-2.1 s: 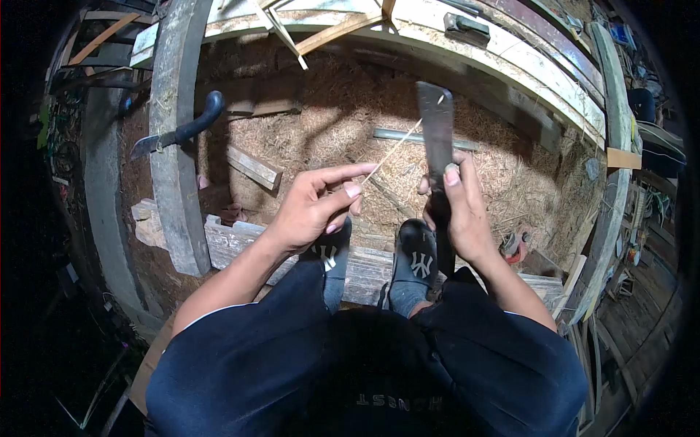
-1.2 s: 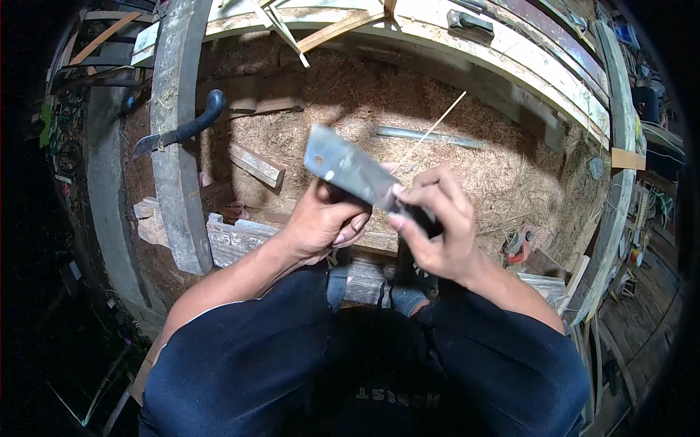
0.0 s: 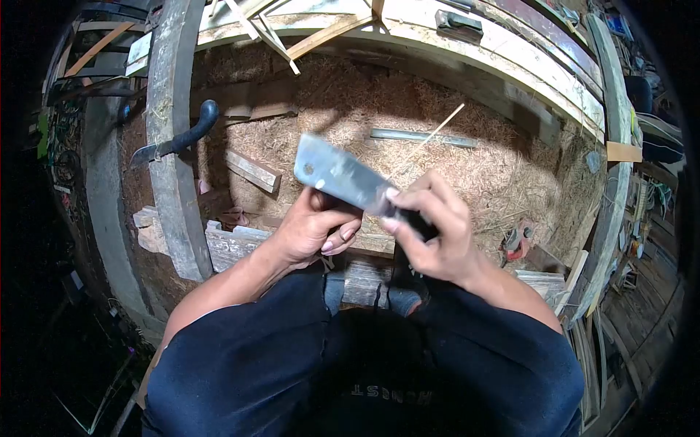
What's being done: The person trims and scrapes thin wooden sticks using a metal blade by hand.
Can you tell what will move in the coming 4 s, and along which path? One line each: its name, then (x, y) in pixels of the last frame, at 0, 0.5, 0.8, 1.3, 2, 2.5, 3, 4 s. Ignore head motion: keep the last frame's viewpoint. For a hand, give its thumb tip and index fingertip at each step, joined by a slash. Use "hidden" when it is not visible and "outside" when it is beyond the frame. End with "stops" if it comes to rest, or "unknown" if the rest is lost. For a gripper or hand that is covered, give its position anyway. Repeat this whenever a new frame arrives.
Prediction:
metal cleaver with dark handle: (363, 187) (494, 115) (423, 150) (464, 131) (415, 146) (362, 159) (361, 158) (347, 181)
thin wooden stick: (402, 167) (398, 167) (400, 173) (418, 166) (395, 153) (395, 149) (395, 144) (399, 143)
left hand: (360, 204)/(374, 204) (362, 202)/(381, 179) (368, 200)/(387, 184) (372, 210)/(392, 193) (364, 194)/(377, 176) (355, 190)/(360, 208) (354, 196)/(372, 175) (349, 189)/(367, 173)
right hand: (389, 223)/(396, 200) (487, 133)/(487, 118) (438, 161)/(427, 139) (466, 138)/(454, 121) (437, 172)/(421, 144) (399, 212)/(391, 170) (403, 211)/(395, 172) (401, 220)/(383, 189)

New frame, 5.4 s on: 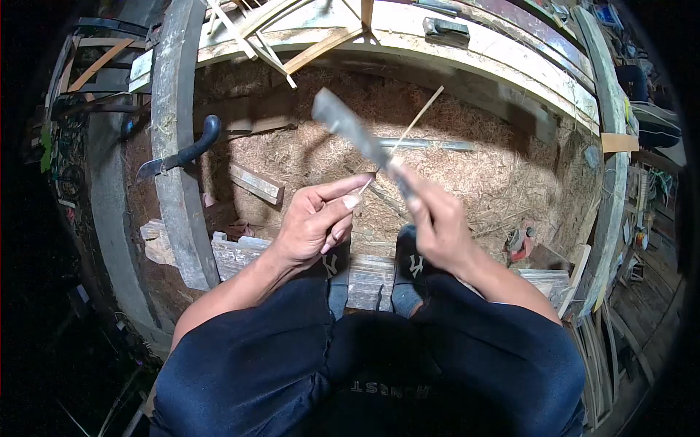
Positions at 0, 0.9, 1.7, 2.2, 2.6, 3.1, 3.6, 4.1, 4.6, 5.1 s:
metal cleaver with dark handle: (372, 149) (363, 164) (497, 116) (505, 123) (504, 134) (379, 147) (340, 203) (345, 203) (365, 178) (370, 186)
thin wooden stick: (389, 155) (391, 147) (405, 153) (430, 160) (417, 141) (394, 136) (399, 151) (403, 152) (401, 146) (409, 142)
left hand: (353, 196)/(370, 190) (347, 190)/(368, 191) (351, 194)/(372, 180) (364, 205)/(382, 192) (362, 209)/(385, 194) (358, 192)/(369, 200) (346, 230)/(355, 234) (347, 219)/(355, 230) (361, 203)/(367, 215) (353, 214)/(361, 223)
right hand: (413, 195)/(399, 161) (400, 217)/(386, 183) (478, 132)/(469, 118) (480, 126)/(473, 131) (520, 138)/(475, 126) (408, 202)/(404, 178) (384, 240)/(390, 211) (389, 236)/(397, 203) (401, 218)/(411, 193) (410, 215)/(415, 196)

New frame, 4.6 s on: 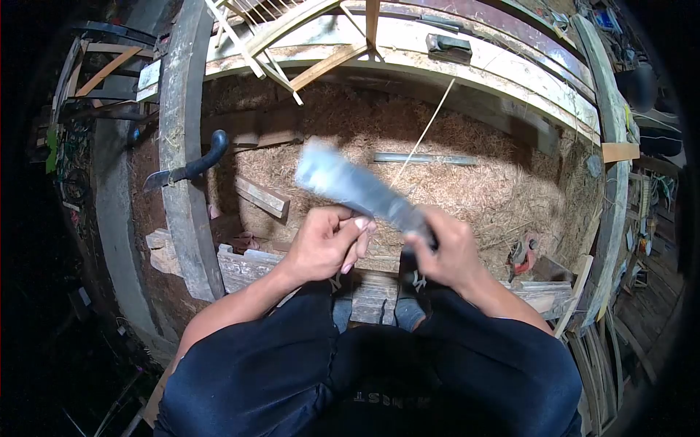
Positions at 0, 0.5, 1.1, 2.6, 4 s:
metal cleaver with dark handle: (370, 197) (375, 204) (526, 121) (360, 216) (407, 163)
thin wooden stick: (405, 166) (412, 162) (440, 185) (394, 181) (386, 188)
left hand: (365, 221)/(372, 233) (358, 232)/(365, 240) (367, 236)/(364, 246) (360, 233)/(369, 223) (363, 221)/(375, 204)
right hand: (404, 235)/(414, 212) (413, 233)/(418, 214) (504, 130)/(497, 133) (392, 244)/(411, 229) (430, 199)/(447, 210)

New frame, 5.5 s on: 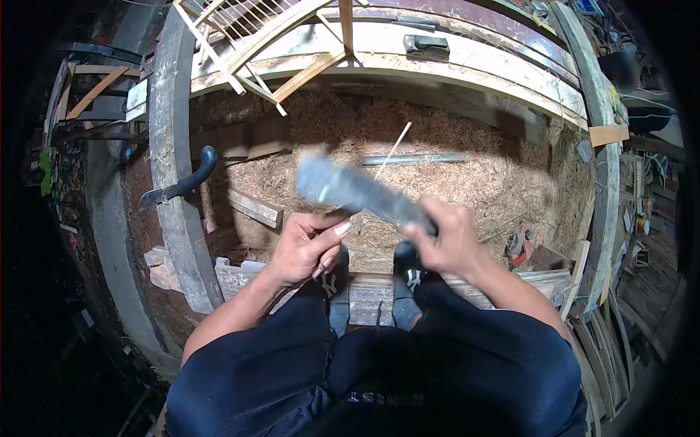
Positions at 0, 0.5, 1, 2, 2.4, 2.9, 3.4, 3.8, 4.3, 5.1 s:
metal cleaver with dark handle: (370, 197) (475, 122) (465, 123) (364, 192) (361, 195) (380, 175) (468, 140) (465, 135) (467, 135) (470, 139)
thin wooden stick: (376, 178) (382, 210) (377, 213) (372, 182) (375, 185) (364, 201) (372, 210) (382, 215) stops
left hand: (346, 229)/(359, 209) (356, 237)/(373, 218) (366, 228)/(381, 210) (348, 227)/(363, 218) (348, 225)/(362, 210) (347, 229)/(359, 206) (355, 232)/(371, 216) (358, 238)/(375, 223) (359, 242)/(378, 230) (365, 240)/(382, 222)
right hand: (408, 222)/(424, 223) (445, 151)/(437, 161) (456, 151)/(431, 167) (389, 233)/(412, 231) (388, 238)/(410, 238) (405, 213)/(418, 224) (455, 162)/(443, 181) (435, 173)/(434, 181) (437, 174)/(435, 182) (441, 173)/(436, 182)

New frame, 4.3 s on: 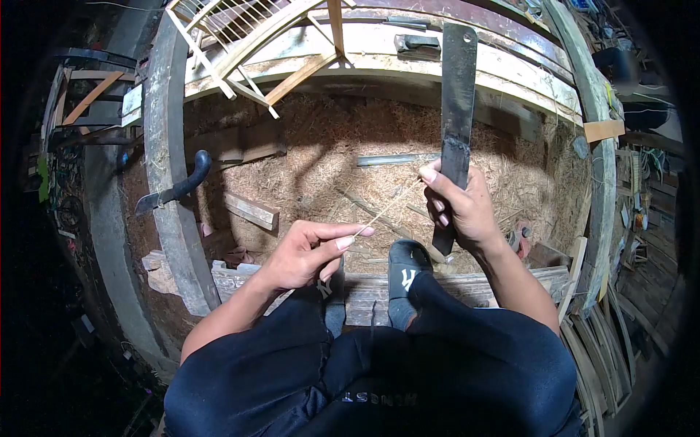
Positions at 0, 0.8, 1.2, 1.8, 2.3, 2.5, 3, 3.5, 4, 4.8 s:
metal cleaver with dark handle: (456, 133) (459, 138) (366, 178) (348, 203) (353, 202) (424, 140) (468, 25) hidden hidden hidden
thin wooden stick: (376, 216) (376, 218) (363, 199) (367, 190) (367, 186) (357, 197) (341, 169) hidden hidden hidden
left hand: (349, 243)/(369, 231) (355, 241)/(372, 223) (347, 227)/(361, 204) (337, 226)/(350, 208) (331, 221)/(348, 203) (334, 223)/(355, 200) (299, 218)/(332, 183) unknown
right hand: (426, 173)/(425, 181) (429, 172)/(425, 182) (382, 232)/(395, 222) (373, 239)/(400, 229) (378, 229)/(404, 223) (422, 169)/(433, 193) (421, 83)/(410, 99) unknown

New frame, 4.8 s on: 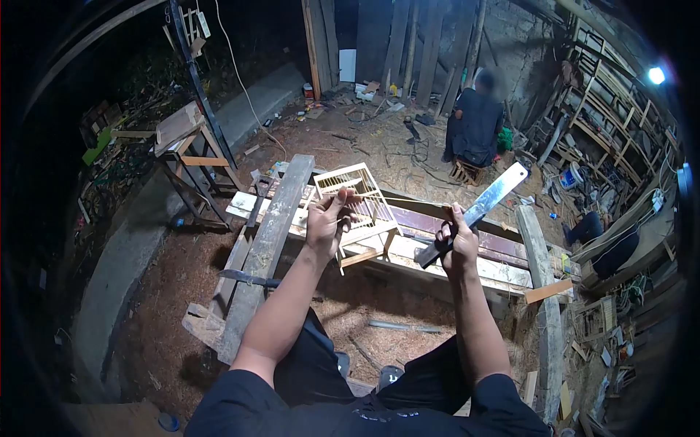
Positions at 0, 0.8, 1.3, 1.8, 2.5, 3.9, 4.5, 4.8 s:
metal cleaver with dark handle: (474, 214) (470, 218) (401, 210) (375, 213) (380, 212) (436, 253) (412, 223) (386, 226)
thin wooden stick: (388, 200) (387, 204) (304, 228) (279, 249) (283, 247) (371, 267) (374, 228) (365, 207)
left hand: (341, 191)/(351, 195) (332, 194)/(347, 201) (252, 229)/(269, 234) (225, 253)/(245, 256) (240, 262)/(243, 253) (346, 282)/(356, 278) (350, 253)/(359, 244) (341, 243)/(352, 231)
right hand: (457, 207)/(451, 208) (452, 211)/(450, 213) (384, 213)/(375, 215) (358, 224)/(357, 225) (363, 221)/(357, 221) (428, 257)/(421, 268) (414, 233)/(399, 244) (386, 236)/(388, 224)

